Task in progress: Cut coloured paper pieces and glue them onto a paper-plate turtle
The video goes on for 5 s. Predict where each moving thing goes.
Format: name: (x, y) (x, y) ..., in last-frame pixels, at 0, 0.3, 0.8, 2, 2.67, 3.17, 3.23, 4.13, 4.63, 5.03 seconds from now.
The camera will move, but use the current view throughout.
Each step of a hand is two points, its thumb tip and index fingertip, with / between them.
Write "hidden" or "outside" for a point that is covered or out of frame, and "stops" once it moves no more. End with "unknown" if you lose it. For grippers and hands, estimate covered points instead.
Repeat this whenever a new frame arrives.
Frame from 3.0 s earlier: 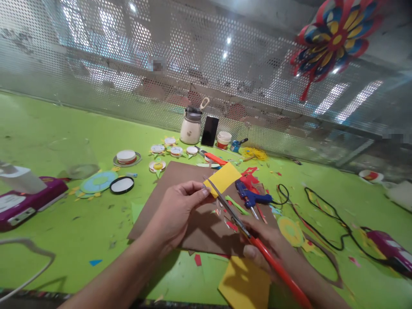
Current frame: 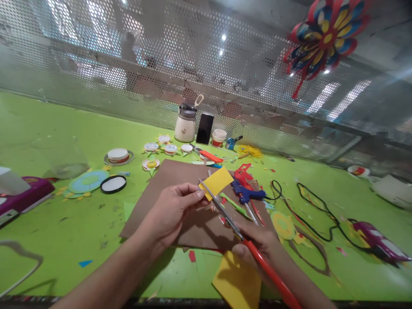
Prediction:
red-handled scissors: (243, 239) (243, 239) (255, 206) (261, 208) (261, 208) (261, 208) (261, 208) (261, 208) (256, 201) (263, 200)
small yellow paper strip: (205, 191) (206, 196) (213, 201) (143, 221) (143, 216) (137, 227) (138, 228) (190, 214) (221, 206) (211, 196)
yellow paper rectangle: (218, 181) (225, 194) (244, 214) (196, 273) (175, 248) (180, 245) (180, 245) hidden hidden hidden
large yellow paper sheet: (238, 280) (238, 280) (238, 280) (238, 280) (238, 280) (243, 270) (244, 270) (233, 258) (228, 260) (228, 260)
left hand: (209, 194)/(207, 196) (207, 201)/(207, 200) (215, 200)/(212, 203) (146, 222)/(141, 224) (147, 215)/(146, 215) (140, 231)/(139, 225) (140, 230)/(139, 227) unknown
right hand: (230, 248)/(220, 222) (230, 244)/(224, 237) (249, 203)/(250, 197) (209, 272)/(196, 258) (177, 292)/(175, 290) outside outside/(248, 308) (254, 277)/(244, 268) (257, 207)/(252, 188) (255, 200)/(252, 185)

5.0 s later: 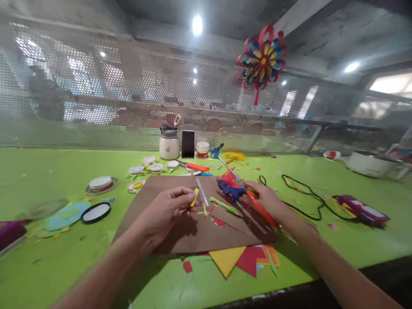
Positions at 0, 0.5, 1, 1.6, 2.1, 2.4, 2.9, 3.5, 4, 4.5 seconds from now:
red-handled scissors: (250, 195) (229, 197) (206, 210) (208, 215) (207, 214) (209, 215) (209, 215) (228, 211) (228, 212) (229, 215)
small yellow paper strip: (194, 197) (196, 195) (181, 177) (184, 180) (183, 181) (182, 182) (180, 186) (189, 188) (191, 193) (192, 194)
left hand: (199, 194)/(197, 198) (198, 196)/(197, 202) (186, 178)/(186, 179) (186, 180)/(186, 186) (186, 181)/(185, 186) (185, 182)/(184, 187) (184, 184)/(183, 189) (191, 189)/(189, 193) (196, 192)/(192, 197) (197, 193)/(193, 198)
right hand: (243, 197)/(238, 184) (214, 199)/(210, 199) (190, 214)/(183, 204) (194, 220)/(194, 207) (193, 218)/(190, 211) (194, 221)/(192, 209) (195, 218)/(191, 216) (215, 219)/(210, 221) (222, 219)/(218, 225) (220, 224)/(218, 225)

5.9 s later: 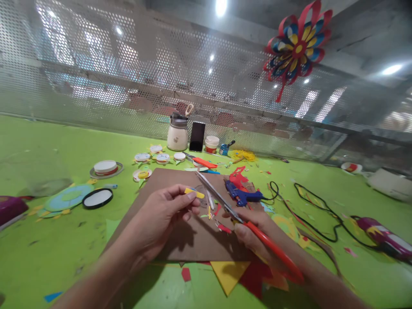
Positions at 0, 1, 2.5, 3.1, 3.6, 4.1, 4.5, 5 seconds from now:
red-handled scissors: (245, 223) (237, 233) (231, 236) (232, 236) (231, 236) (232, 236) (232, 232) (245, 234)
left hand: (200, 194)/(198, 199) (199, 190)/(198, 189) (199, 191)/(199, 191) (198, 191)/(198, 191) (199, 192)/(198, 192) (199, 192)/(199, 192) (197, 192)/(196, 193) (203, 196)/(201, 201)
right hand: (232, 224)/(224, 222) (225, 240)/(214, 219) (218, 240)/(209, 220) (219, 240)/(210, 222) (220, 241)/(210, 222) (216, 244)/(212, 230) (219, 232)/(212, 223) (236, 241)/(221, 228)

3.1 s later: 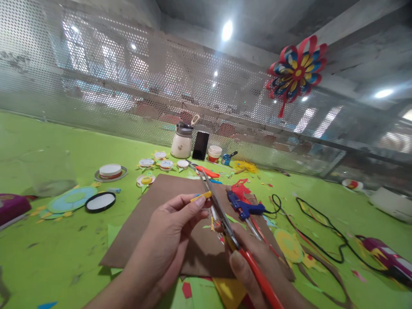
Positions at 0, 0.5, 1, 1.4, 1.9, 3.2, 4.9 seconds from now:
red-handled scissors: (239, 247) (240, 247) (239, 248) (239, 243) (253, 246) (263, 230) (253, 254)
small yellow paper strip: (202, 197) (202, 196) (203, 197) (199, 197) (206, 204) (231, 227) (189, 188)
left hand: (207, 198)/(207, 199) (208, 199)/(207, 200) (208, 200)/(208, 200) (206, 199)/(204, 200) (212, 204)/(209, 209) (238, 230)/(233, 239) (193, 187)/(192, 193)
right hand: (227, 250)/(216, 232) (229, 251)/(216, 232) (224, 254)/(218, 241) (227, 243)/(218, 233) (245, 252)/(227, 239) (238, 235)/(239, 214) (244, 262)/(236, 262)

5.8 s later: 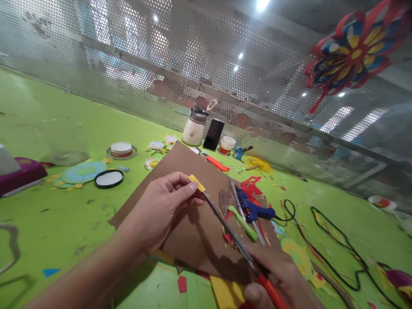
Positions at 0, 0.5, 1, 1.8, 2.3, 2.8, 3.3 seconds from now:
right hand: (244, 294)/(229, 252) (244, 287)/(228, 242) unknown

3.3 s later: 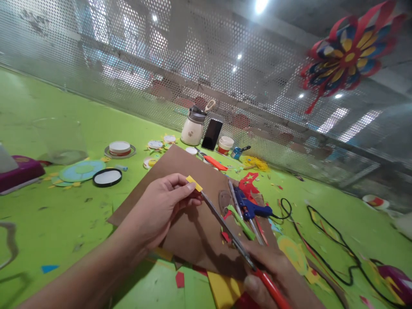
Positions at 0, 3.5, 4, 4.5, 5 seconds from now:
red-handled scissors: (254, 269) (255, 273) (263, 274) stops
right hand: (244, 275)/(227, 239) (246, 288)/(231, 258) (252, 294)/(234, 261) (250, 295)/(234, 266) (250, 293)/(239, 274)

